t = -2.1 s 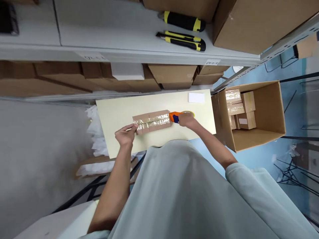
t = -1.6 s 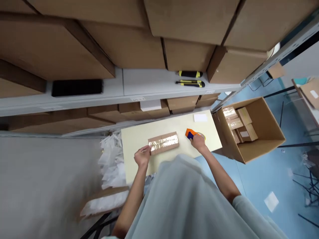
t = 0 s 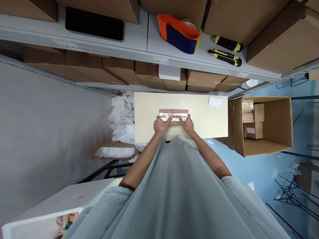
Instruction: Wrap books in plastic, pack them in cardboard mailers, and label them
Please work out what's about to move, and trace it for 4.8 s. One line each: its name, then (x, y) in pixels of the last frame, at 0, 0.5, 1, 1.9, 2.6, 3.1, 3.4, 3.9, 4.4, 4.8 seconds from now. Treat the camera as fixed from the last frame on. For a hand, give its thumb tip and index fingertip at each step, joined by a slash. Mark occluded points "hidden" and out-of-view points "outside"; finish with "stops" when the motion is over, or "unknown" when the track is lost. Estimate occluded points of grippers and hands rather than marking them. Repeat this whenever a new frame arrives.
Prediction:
orange and blue tape dispenser: (179, 35) (179, 35) (179, 35) (177, 37) (190, 127) (196, 137) (200, 139) (201, 142) (199, 126) (199, 124)
left hand: (170, 117)/(163, 119) (161, 120)/(161, 117) (160, 126)/(162, 122) (131, 105)/(138, 106) (190, 135)/(188, 134) (190, 141)/(187, 136) (195, 145)/(194, 143) (184, 146)/(184, 147) (175, 129)/(175, 129) (175, 124)/(175, 124)
right hand: (180, 116)/(187, 114) (188, 119)/(188, 117) (187, 128)/(186, 126) (178, 47)/(183, 36) (190, 133)/(189, 130) (199, 144)/(199, 139) (204, 148)/(202, 142) (205, 148)/(207, 145) (200, 132)/(201, 129) (198, 130)/(200, 128)

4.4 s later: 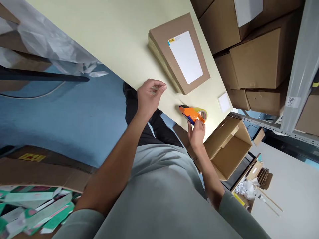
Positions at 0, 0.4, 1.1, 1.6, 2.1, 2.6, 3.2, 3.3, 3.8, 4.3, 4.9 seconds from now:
small cardboard mailer box: (179, 54) (179, 54) (183, 50) (187, 62) (186, 66) (168, 68) (170, 70) (172, 70) (170, 69) (184, 73) (185, 75)
orange and blue tape dispenser: (193, 115) (193, 111) (191, 115) (182, 116) (208, 100) (177, 98) (175, 114) (184, 119) (203, 94) (175, 107) (196, 123)
left hand: (166, 85)/(164, 87) (171, 79)/(170, 81) (192, 83)/(180, 70) (185, 84)/(174, 68) (185, 86)/(176, 74) (165, 51)/(163, 49) (173, 44)/(168, 52) (174, 45)/(169, 52) (175, 47)/(169, 52) (197, 92)/(189, 89) (192, 106)/(185, 95)
right hand: (188, 122)/(191, 119) (187, 118)/(189, 117) (182, 120)/(184, 116) (181, 123)/(180, 124) (207, 107)/(205, 105) (183, 107)/(177, 103) (180, 122)/(175, 117) (189, 127)/(184, 123) (208, 102)/(202, 99) (178, 115)/(173, 112) (199, 128)/(194, 121)

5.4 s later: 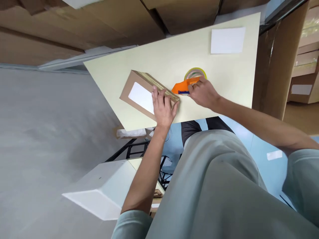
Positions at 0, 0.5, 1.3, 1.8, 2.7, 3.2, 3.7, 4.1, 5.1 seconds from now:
small cardboard mailer box: (148, 96) (129, 110) (130, 135) (147, 98) (154, 98) (154, 104) (172, 109) (184, 87) (183, 86)
orange and blue tape dispenser: (190, 83) (181, 69) hidden hidden hidden hidden hidden hidden hidden
left hand: (181, 103)/(174, 98) (165, 92)/(149, 76) (108, 85)/(84, 46) (174, 110)/(167, 98) (131, 78)/(121, 70) (121, 99)/(141, 102) (157, 106)/(162, 105) (177, 106)/(166, 92) (219, 50)/(214, 48)
right hand: (187, 88)/(191, 86) (179, 69)/(189, 71) unknown

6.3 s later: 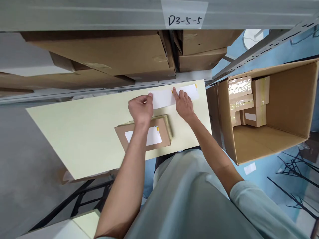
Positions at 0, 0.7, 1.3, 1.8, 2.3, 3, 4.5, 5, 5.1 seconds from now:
white label with yellow corner: (162, 98) (161, 99) (143, 185) (199, 233) outside hidden hidden outside outside
left hand: (150, 94)/(152, 102) (148, 95)/(149, 103) (97, 218)/(118, 197) unknown
right hand: (176, 100)/(172, 89) (178, 98)/(174, 87) (172, 103)/(177, 98) outside/(211, 211) outside outside unknown

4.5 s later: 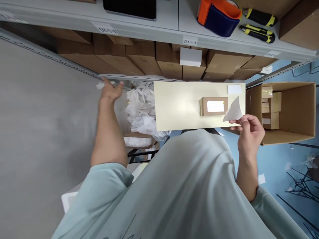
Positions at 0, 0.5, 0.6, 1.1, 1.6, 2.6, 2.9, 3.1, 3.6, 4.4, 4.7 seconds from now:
white label with yellow corner: (233, 111) (231, 107) (231, 109) (241, 117) (241, 122) (219, 109) (214, 105) stops
right hand: (243, 117)/(241, 121) (237, 120)/(235, 120) (235, 122)/(232, 123) (259, 111)/(254, 111) (253, 113)/(251, 115) (231, 109)/(232, 111) (223, 104)/(224, 106) (222, 104)/(223, 106) (222, 105)/(223, 106) (218, 106)/(215, 100) (219, 105)/(217, 97)

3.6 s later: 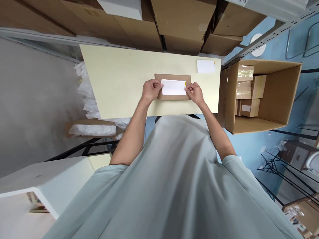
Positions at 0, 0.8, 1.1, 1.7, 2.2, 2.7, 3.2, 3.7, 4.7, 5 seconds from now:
small cardboard mailer box: (173, 87) (173, 87) (173, 87) (173, 87) (173, 89) (172, 92) (173, 103) (219, 96) (234, 93) (233, 95)
white label with yellow corner: (173, 88) (173, 88) (173, 88) (173, 88) (174, 89) (174, 89) (196, 88) (221, 87) hidden hidden
left hand: (163, 85)/(160, 85) (175, 82)/(169, 74) (177, 90)/(171, 79) (169, 91)/(165, 79) (173, 101)/(171, 87) (162, 107)/(156, 92) (156, 100)/(158, 98) (220, 91)/(210, 86) (235, 93)/(231, 90) (238, 94)/(236, 98)
right hand: (185, 88)/(186, 90) (177, 89)/(175, 82) (179, 88)/(178, 77) (184, 88)/(183, 76) (182, 96)/(182, 85) (193, 102)/(195, 100) (189, 107)/(187, 107) (226, 107)/(223, 106) (235, 92)/(239, 89) (234, 95)/(241, 93)

